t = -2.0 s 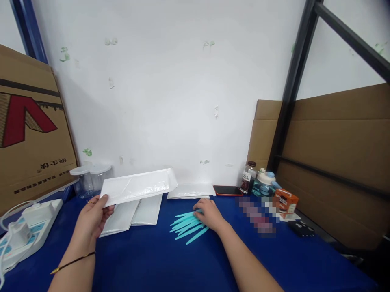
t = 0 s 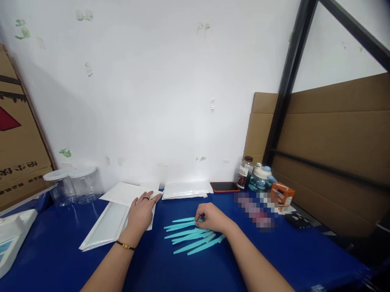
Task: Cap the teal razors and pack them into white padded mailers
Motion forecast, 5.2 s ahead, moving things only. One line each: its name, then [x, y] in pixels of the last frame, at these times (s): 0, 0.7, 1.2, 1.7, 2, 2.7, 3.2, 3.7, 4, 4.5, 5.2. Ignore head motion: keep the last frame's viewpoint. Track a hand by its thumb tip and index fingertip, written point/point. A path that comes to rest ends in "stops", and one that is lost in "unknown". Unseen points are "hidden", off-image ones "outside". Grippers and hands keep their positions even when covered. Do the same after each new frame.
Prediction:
teal razor: [186, 220] [186, 211] [182, 205] stops
teal razor: hidden hidden [187, 218] [189, 214] [180, 208] hidden hidden hidden hidden hidden hidden
teal razor: hidden hidden hidden [185, 225] [185, 225] [180, 210] hidden hidden hidden hidden hidden
teal razor: hidden hidden hidden hidden hidden [190, 228] [189, 218] [176, 214] hidden hidden hidden
teal razor: hidden hidden hidden hidden hidden [186, 233] [186, 233] [188, 229] [181, 214] hidden hidden
left hand: [148, 208]/[160, 194] [181, 211]/[181, 214] [177, 207]/[179, 203] [181, 211]/[180, 215] [175, 208]/[175, 208] [177, 212]/[176, 211] [178, 218]/[177, 221] [186, 231]/[182, 230] [176, 217]/[174, 219] [185, 227]/[182, 228] [186, 237]/[184, 236]
right hand: [198, 224]/[196, 223] [198, 210]/[197, 211] [205, 208]/[204, 206] [202, 213]/[203, 213] [204, 209]/[205, 208] [205, 212]/[207, 209] [203, 217]/[204, 217] [198, 232]/[199, 228] [207, 213]/[206, 212] [200, 227]/[202, 224] [203, 236]/[204, 230]

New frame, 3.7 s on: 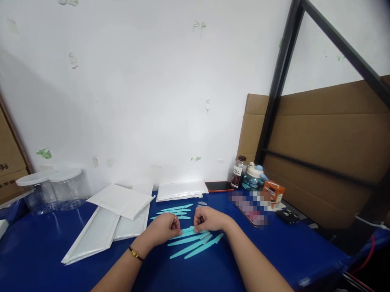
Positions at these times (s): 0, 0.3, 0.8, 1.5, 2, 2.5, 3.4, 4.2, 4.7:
teal razor: [185, 232] [176, 216] hidden hidden hidden hidden hidden hidden hidden
teal razor: hidden [188, 240] [188, 240] [189, 236] [176, 221] hidden hidden hidden hidden
teal razor: [190, 248] [190, 248] [190, 248] [190, 248] [190, 248] [188, 236] hidden hidden hidden
teal razor: [204, 247] [204, 247] [204, 247] [204, 247] [204, 247] [204, 247] [203, 248] [179, 240] [182, 238]
left hand: [182, 234]/[178, 234] [171, 220]/[169, 222] [181, 231]/[178, 231] [183, 241]/[181, 239] [169, 226]/[167, 221] [181, 247]/[178, 243] [180, 229]/[179, 227] [173, 235]/[173, 233] [173, 241]/[176, 243]
right hand: [195, 235]/[196, 230] [203, 215]/[202, 213] [197, 229]/[198, 225] [200, 238]/[201, 232] [205, 218]/[205, 214] [205, 237]/[204, 232] [217, 244]/[213, 235] [210, 218]/[209, 216] [206, 229]/[201, 229]

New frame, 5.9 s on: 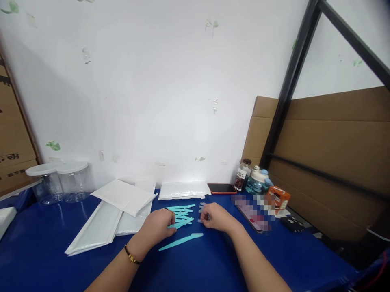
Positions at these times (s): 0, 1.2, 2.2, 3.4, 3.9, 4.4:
teal razor: hidden hidden [180, 228] [184, 246] stops
teal razor: [180, 223] [183, 232] [183, 237] stops
clear razor cap: [202, 221] [198, 229] [200, 230] hidden hidden hidden
left hand: [172, 228]/[172, 227] [173, 236]/[175, 237] [173, 229]/[171, 231] [179, 230]/[177, 227] [174, 226]/[174, 227] [179, 230]/[179, 232]
right hand: [206, 223]/[203, 223] [200, 230]/[200, 230] [214, 227]/[211, 225] [204, 219]/[199, 222] [203, 223]/[201, 222] [195, 229]/[194, 228]

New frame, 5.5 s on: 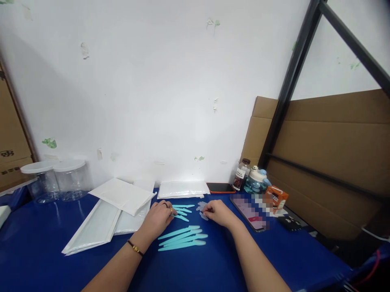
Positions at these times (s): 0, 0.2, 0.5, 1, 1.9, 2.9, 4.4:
teal razor: [176, 216] [176, 218] [181, 222] [183, 223] [182, 222] [180, 240] [180, 240]
clear razor cap: [203, 214] [199, 218] [192, 221] [193, 221] [196, 220] [196, 237] hidden
clear razor cap: hidden hidden hidden hidden hidden [197, 220] [194, 228]
left hand: [173, 216]/[176, 216] [175, 218]/[175, 220] [181, 222]/[179, 224] [176, 224]/[175, 226] [173, 224]/[174, 225] [172, 227]/[172, 227] [171, 217]/[171, 217]
right hand: [206, 215]/[204, 217] [203, 220]/[199, 220] [197, 221]/[192, 223] [199, 222]/[196, 223] [203, 221]/[200, 220] [201, 223]/[200, 222] [204, 210]/[201, 208]

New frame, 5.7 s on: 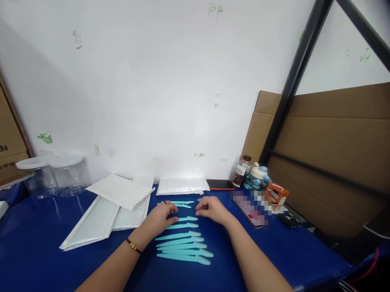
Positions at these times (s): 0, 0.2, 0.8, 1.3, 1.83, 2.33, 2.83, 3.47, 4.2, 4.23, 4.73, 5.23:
white padded mailer: [119, 191] [119, 191] [119, 191] [119, 191] [119, 191] [119, 191] [119, 191] [119, 191] [119, 191] [119, 191] [126, 193] [141, 189]
teal razor: [179, 203] [179, 203] [179, 203] [179, 203] [179, 207] [181, 209] [181, 211] hidden hidden hidden hidden hidden
teal razor: [177, 205] [178, 205] [181, 214] [182, 217] [182, 217] [182, 217] [182, 217] hidden hidden hidden hidden hidden
bunch of teal razors: hidden hidden hidden hidden hidden hidden hidden [191, 240] [197, 202] [197, 202] [201, 200] [215, 200]
clear razor cap: hidden [202, 200] [195, 213] [194, 217] [194, 217] [194, 217] [194, 217] hidden hidden hidden hidden hidden
clear razor cap: hidden hidden [201, 199] [201, 201] [200, 204] [197, 205] [193, 209] hidden hidden hidden hidden hidden
left hand: [176, 216]/[177, 213] [171, 209]/[174, 206] [170, 212]/[171, 214] [175, 212]/[176, 210] [170, 207]/[170, 213] [171, 211]/[173, 211] [170, 212]/[173, 212] [187, 260]/[191, 219] [198, 206]/[200, 198] [201, 208]/[202, 199] [121, 216]/[138, 184] [143, 202]/[158, 179]
right hand: [199, 211]/[198, 210] [209, 200]/[206, 199] [199, 215]/[197, 214] [199, 206]/[197, 206] [203, 203]/[200, 206] [201, 207]/[199, 206] [198, 211]/[196, 210] [200, 198]/[201, 195] [189, 213]/[185, 196] [187, 211]/[184, 197] [195, 198]/[192, 198] [207, 190]/[203, 193]

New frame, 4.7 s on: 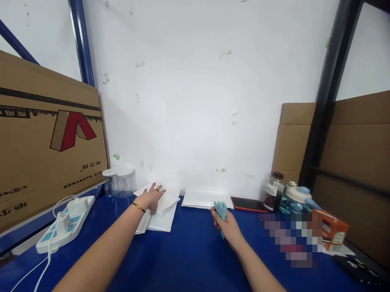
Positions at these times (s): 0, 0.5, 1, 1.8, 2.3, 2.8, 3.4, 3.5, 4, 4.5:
white padded mailer: [160, 199] [170, 197] [196, 205] [191, 209] [202, 213] [205, 256] [207, 259] [208, 259] [207, 262] [211, 203]
bunch of teal razors: [221, 214] [233, 215] [230, 169] hidden hidden hidden hidden hidden hidden hidden
left hand: [155, 216]/[168, 192] [171, 208]/[183, 190] [209, 202]/[204, 177] [200, 201]/[191, 178] [194, 191]/[197, 182] [194, 283]/[194, 291] [187, 289]/[193, 272] [186, 288]/[193, 272] outside [163, 219]/[157, 203]
right hand: [214, 211]/[213, 211] [224, 204]/[221, 208] [231, 154]/[225, 161] [196, 180]/[193, 171] [210, 185]/[211, 187] outside outside outside outside [230, 196]/[230, 195]

